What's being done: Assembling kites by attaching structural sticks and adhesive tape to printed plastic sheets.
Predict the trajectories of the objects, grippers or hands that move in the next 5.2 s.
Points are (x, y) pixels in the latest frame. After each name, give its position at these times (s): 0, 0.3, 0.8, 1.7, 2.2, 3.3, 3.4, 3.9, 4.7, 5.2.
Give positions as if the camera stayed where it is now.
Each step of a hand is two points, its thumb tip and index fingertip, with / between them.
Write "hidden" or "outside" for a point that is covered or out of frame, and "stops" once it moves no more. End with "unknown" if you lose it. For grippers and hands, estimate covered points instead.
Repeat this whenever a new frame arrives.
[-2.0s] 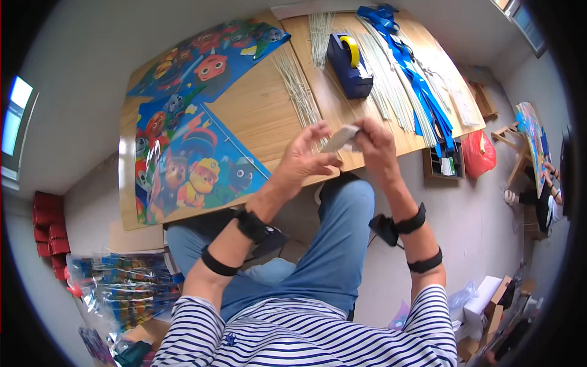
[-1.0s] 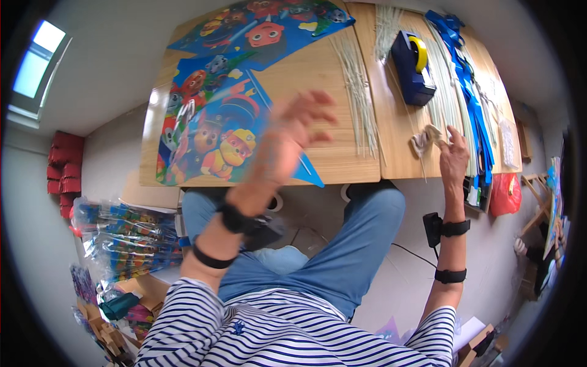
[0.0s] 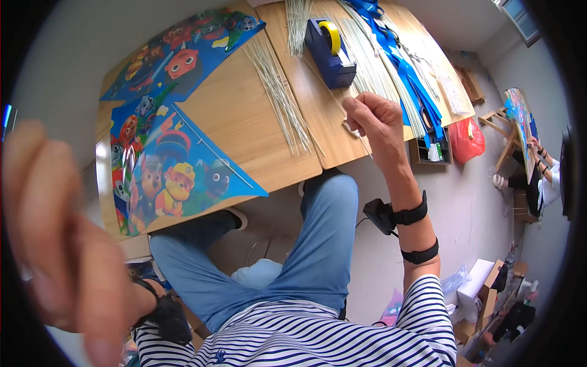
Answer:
thin white stick: hidden hidden hidden hidden hidden hidden (230, 122) (249, 147) (252, 158) (318, 161)
long strip of clear tape: hidden hidden hidden hidden hidden hidden hidden hidden (344, 59) (377, 97)
right hand: (346, 100)/(351, 121) (335, 152)/(364, 172) (308, 191)/(336, 204) (307, 192)/(333, 206) (326, 149)/(334, 153) (300, 137)/(299, 137) (300, 170)/(300, 173) (316, 161)/(315, 160) (345, 58)/(351, 63) (405, 131)/(398, 135)

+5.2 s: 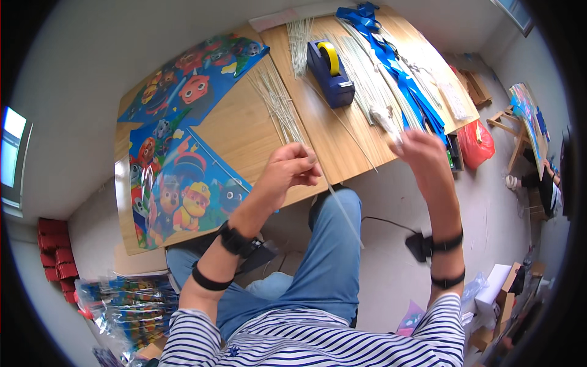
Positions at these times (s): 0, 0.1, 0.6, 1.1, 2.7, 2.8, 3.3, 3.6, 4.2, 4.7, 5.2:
thin white stick: (323, 176) (344, 168) (371, 160) (314, 132) hidden hidden hidden hidden hidden hidden hidden
long strip of clear tape: (376, 112) (390, 151) (392, 179) (387, 180) (209, 219) (203, 223) (172, 190) (187, 168) (221, 160) stops
left hand: (312, 155)/(313, 159) (342, 159)/(341, 164) (370, 155)/(365, 157) (312, 126)/(312, 129) (114, 194)/(111, 190) (110, 198)/(106, 194) (109, 152)/(107, 148) (134, 127)/(131, 121) (184, 116)/(183, 111) (191, 119)/(187, 115) (192, 121)/(187, 116)
right hand: (404, 142)/(398, 147) (426, 213)/(422, 217) (408, 233)/(408, 237) (404, 242)/(404, 242) (346, 241)/(345, 237) (337, 241)/(336, 236) (272, 223)/(273, 219) (270, 221)/(273, 220) (276, 207)/(280, 195) (278, 209)/(283, 199) (278, 208)/(282, 200)

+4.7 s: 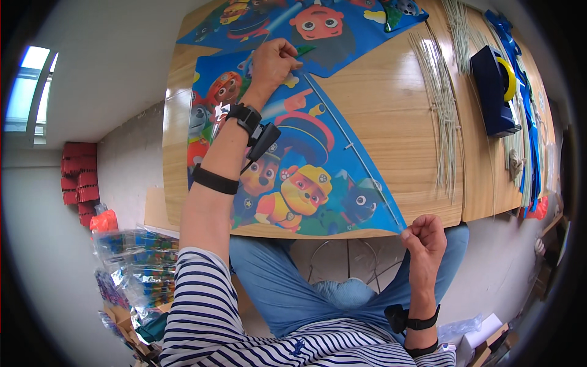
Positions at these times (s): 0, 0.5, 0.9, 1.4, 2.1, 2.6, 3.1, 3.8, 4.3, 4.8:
left hand: (300, 64)/(295, 57) (300, 67)/(294, 58) (301, 67)/(294, 58) (298, 65)/(287, 54) (294, 62)/(283, 53) (290, 60)/(280, 50) (305, 68)/(289, 58) (305, 68)/(289, 57) (300, 66)/(288, 55) (318, 95)/(309, 88)
right hand: (407, 234)/(417, 225) (405, 232)/(415, 225) (404, 230)/(413, 225) (405, 224)/(412, 219) (406, 225)/(409, 220) (416, 225)/(418, 222) (333, 87)/(334, 87) (342, 106)/(344, 105) (359, 140)/(363, 140) (368, 145)/(371, 143)

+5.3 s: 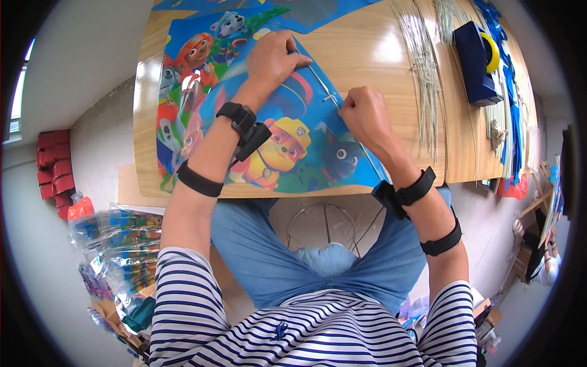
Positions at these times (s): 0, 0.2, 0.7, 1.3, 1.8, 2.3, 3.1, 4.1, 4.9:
left hand: (307, 60)/(289, 51) (306, 61)/(288, 52) (303, 59)/(287, 51) (317, 136)/(314, 113) (318, 147)/(315, 120) (307, 153)/(306, 128) (308, 153)/(306, 128) (304, 153)/(302, 126) (358, 163)/(355, 152)
right hand: (350, 111)/(346, 109) (358, 127)/(355, 126) (376, 171)/(379, 171) (380, 170)/(389, 173) (387, 166)/(394, 167) (497, 89)/(495, 88) (489, 82)/(489, 83) (473, 87)/(473, 89) (387, 179)/(381, 182)

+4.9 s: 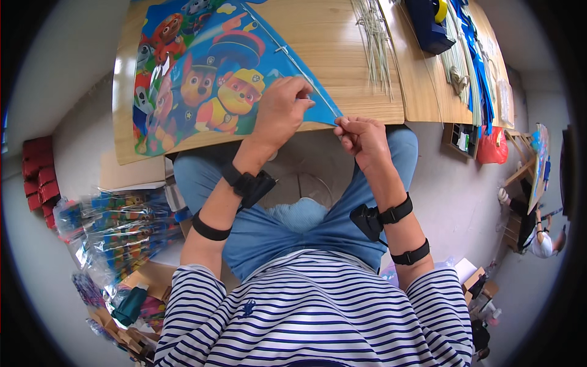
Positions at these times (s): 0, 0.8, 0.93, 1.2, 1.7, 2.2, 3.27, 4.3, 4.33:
left hand: (311, 102)/(307, 93) (330, 107)/(321, 100) (330, 108)/(321, 101) (329, 108)/(319, 100) (330, 105)/(322, 97) (327, 112)/(319, 104) (323, 114)/(314, 103) (295, 111)/(289, 107) (288, 111)/(282, 107)
right hand: (344, 119)/(339, 123) (349, 124)/(341, 124) (357, 122)/(343, 124) (368, 128)/(361, 131) (338, 115)/(341, 115) (452, 34)/(454, 38) (447, 51)/(440, 56) (350, 40)/(348, 41) (330, 45)/(331, 46)

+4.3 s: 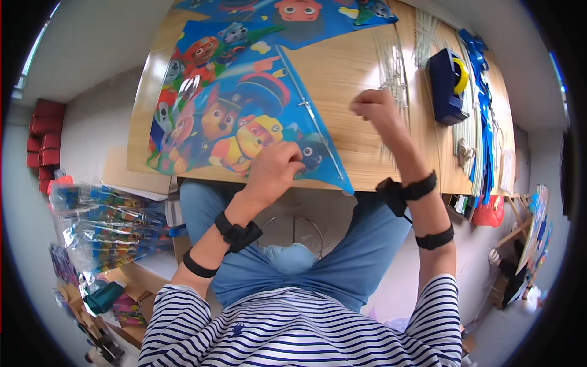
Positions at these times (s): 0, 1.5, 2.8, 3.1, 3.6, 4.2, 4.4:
left hand: (301, 165)/(296, 161) (321, 155)/(314, 127) (300, 174)/(299, 150) (302, 174)/(301, 149) (298, 173)/(298, 147) (285, 162)/(283, 150) (282, 160)/(279, 146)
right hand: (353, 108)/(353, 108) (332, 80)/(340, 78) (463, 105)/(465, 108) (466, 103)/(467, 109) (463, 127)/(456, 128) (407, 105)/(405, 107) (329, 108)/(330, 112)

